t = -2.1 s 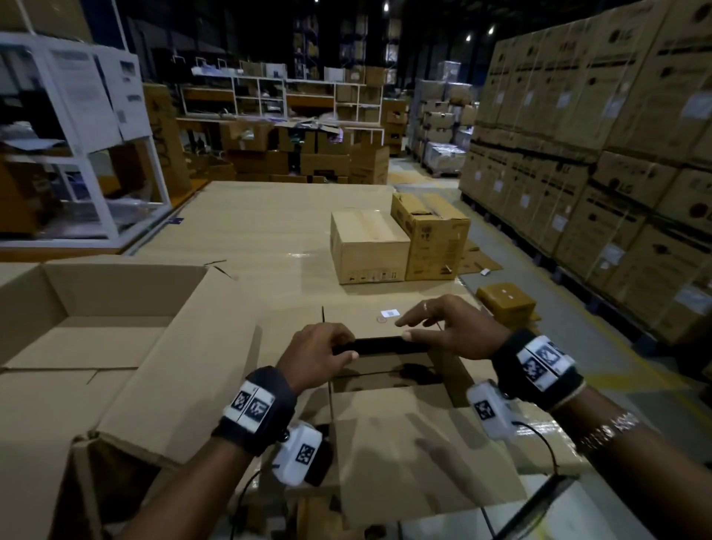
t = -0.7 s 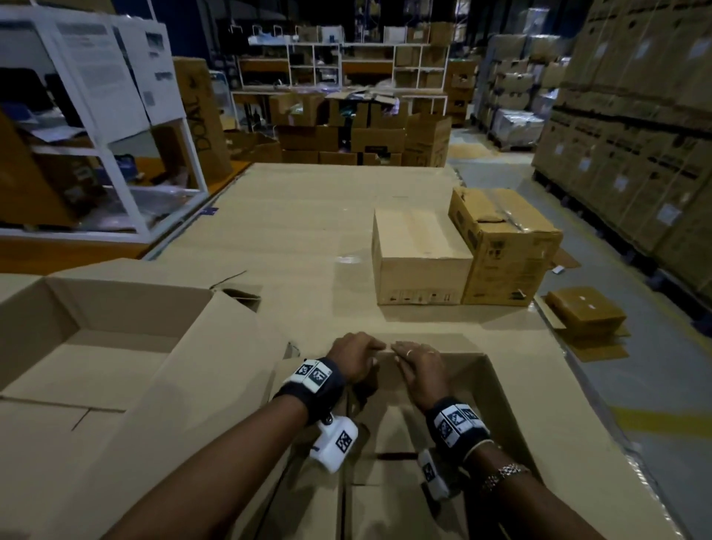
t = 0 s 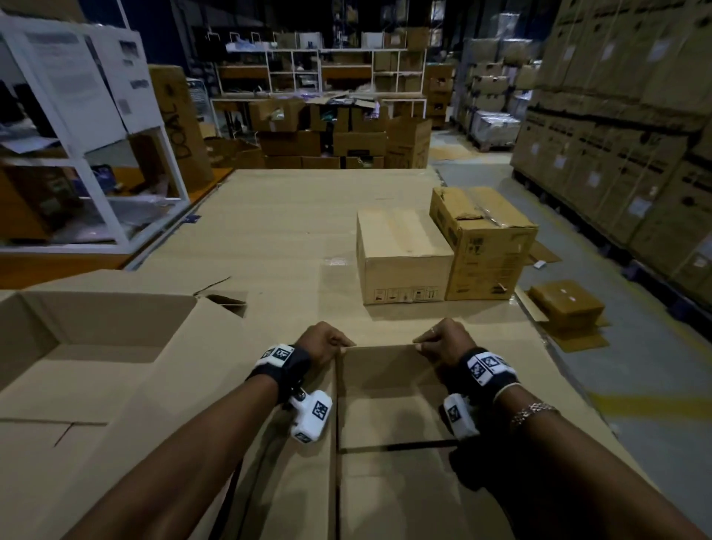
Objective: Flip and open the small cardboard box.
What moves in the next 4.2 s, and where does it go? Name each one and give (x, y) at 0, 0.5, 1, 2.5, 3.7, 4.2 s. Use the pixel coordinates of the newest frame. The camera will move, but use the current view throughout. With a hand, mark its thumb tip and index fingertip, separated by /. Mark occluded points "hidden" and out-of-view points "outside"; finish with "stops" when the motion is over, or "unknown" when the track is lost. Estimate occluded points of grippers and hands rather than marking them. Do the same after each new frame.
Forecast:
plain brown cardboard box: (406, 440) (412, 438) (414, 459) (446, 503) (429, 470) (299, 527)
left hand: (339, 349)/(351, 347) (341, 352)/(350, 349) (332, 371)/(319, 345) outside/(298, 494) (285, 493)/(294, 409) outside
right hand: (418, 348)/(416, 345) (431, 351)/(436, 355) (458, 377)/(455, 342) (632, 520)/(642, 462) (610, 455)/(601, 467) (570, 533)/(545, 485)

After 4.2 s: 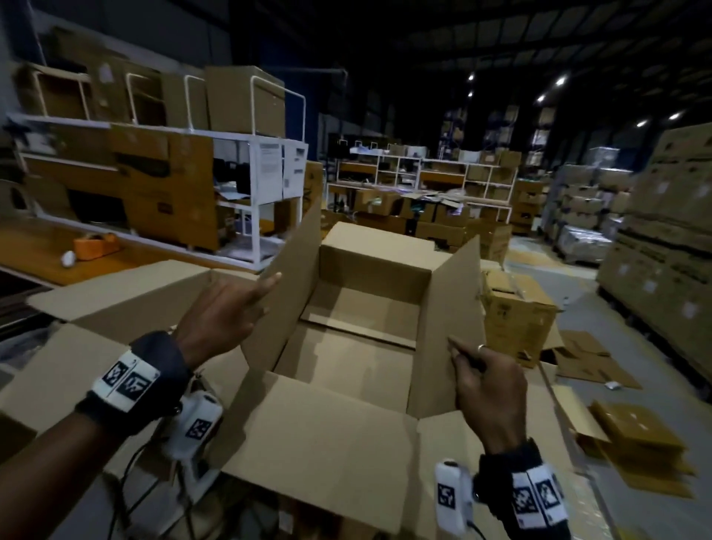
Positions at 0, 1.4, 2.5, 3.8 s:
plain brown cardboard box: (356, 340) (210, 303) (234, 344) (249, 318)
left hand: (265, 312)/(282, 270) (89, 255)/(104, 230) (122, 295)/(132, 276) (116, 309)/(140, 299)
right hand: (458, 356)/(452, 336) (204, 281)/(206, 271) (221, 325)/(222, 320) (149, 333)/(178, 327)

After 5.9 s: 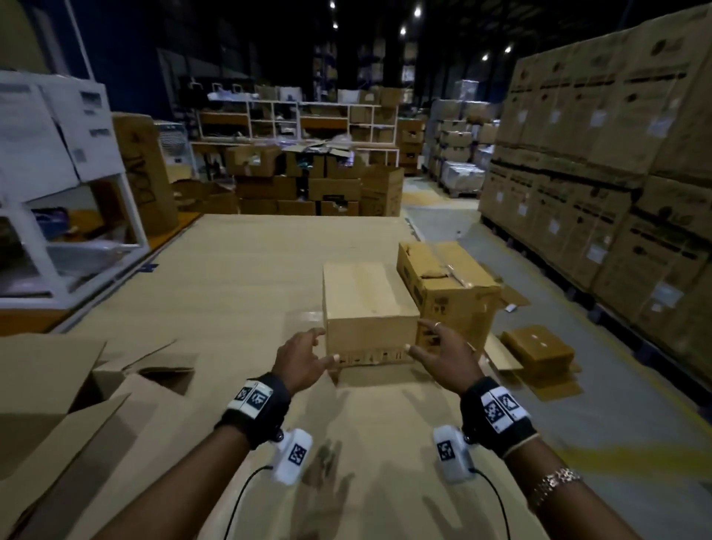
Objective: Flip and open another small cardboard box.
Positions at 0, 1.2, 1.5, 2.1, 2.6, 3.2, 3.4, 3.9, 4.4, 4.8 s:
pale taped cardboard box with shipping labels: (369, 312) (361, 314) (361, 341) (365, 467) outside outside outside outside outside outside
left hand: (340, 356)/(326, 329) (332, 306)/(328, 313) (325, 351)/(327, 357) (287, 519)/(292, 481) outside outside outside outside outside outside
right hand: (406, 347)/(418, 320) (398, 314)/(397, 318) (407, 333)/(406, 338) (434, 484)/(433, 466) outside outside outside outside outside outside

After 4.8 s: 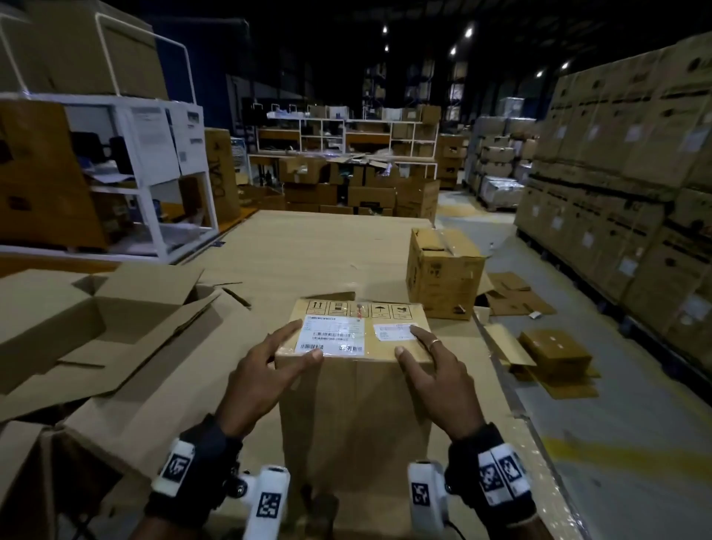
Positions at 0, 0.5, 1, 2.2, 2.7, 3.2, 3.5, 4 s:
pale taped cardboard box with shipping labels: (356, 390) (359, 394) (351, 412) (343, 380) (379, 388) (377, 384) (373, 383) (379, 391)
left hand: (319, 349)/(300, 316) (293, 445)/(287, 382) (279, 482)/(284, 428) (329, 361)/(339, 350) (402, 359)/(422, 348) (416, 358)/(423, 361) (416, 361)/(419, 365) (394, 353)/(410, 334)
right hand: (402, 348)/(412, 325) (420, 445)/(422, 388) (402, 500)/(392, 449) (360, 419)/(373, 390) (413, 403)/(426, 375) (427, 387)/(425, 381) (422, 383)/(417, 366) (420, 383)/(418, 368)

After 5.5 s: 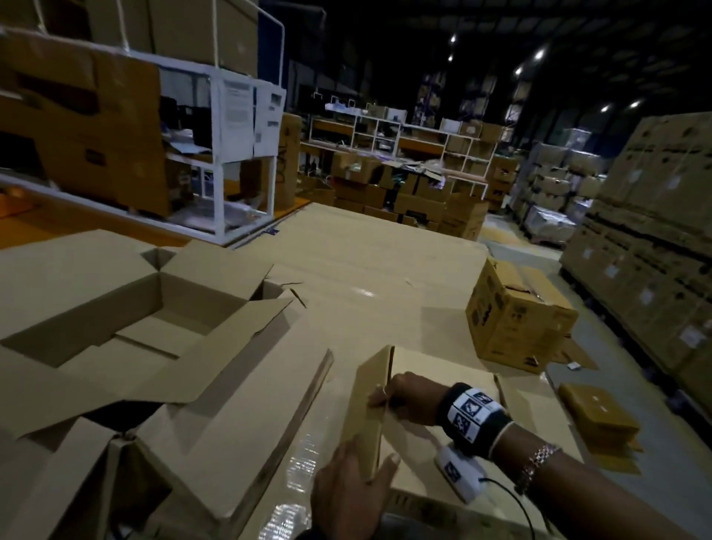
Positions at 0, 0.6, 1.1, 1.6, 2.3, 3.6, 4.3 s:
pale taped cardboard box with shipping labels: (445, 440) (439, 442) (434, 445) (439, 456) (436, 465) (435, 465) (433, 454)

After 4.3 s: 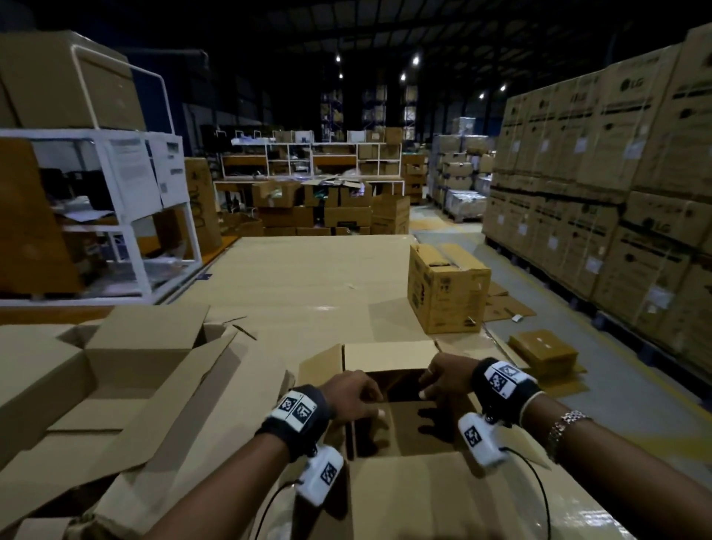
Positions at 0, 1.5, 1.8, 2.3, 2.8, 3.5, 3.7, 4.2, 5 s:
pale taped cardboard box with shipping labels: (400, 429) (395, 400) (390, 401) (399, 417) (399, 417) (399, 420) (397, 413) (393, 417) (354, 396)
left hand: (385, 411)/(382, 400) (370, 341)/(390, 341) (359, 340)/(374, 341) (375, 331)/(375, 315) (359, 387)/(346, 362) (323, 396)/(299, 385) (335, 380)/(313, 362) (368, 409)/(363, 379) (280, 378)/(293, 330)
right hand: (420, 396)/(425, 395) (404, 343)/(400, 347) (416, 342)/(407, 343) (427, 334)/(419, 322) (463, 386)/(458, 377) (499, 421)/(507, 429) (512, 395)/(522, 387) (481, 384)/(480, 372) (464, 356)/(445, 346)

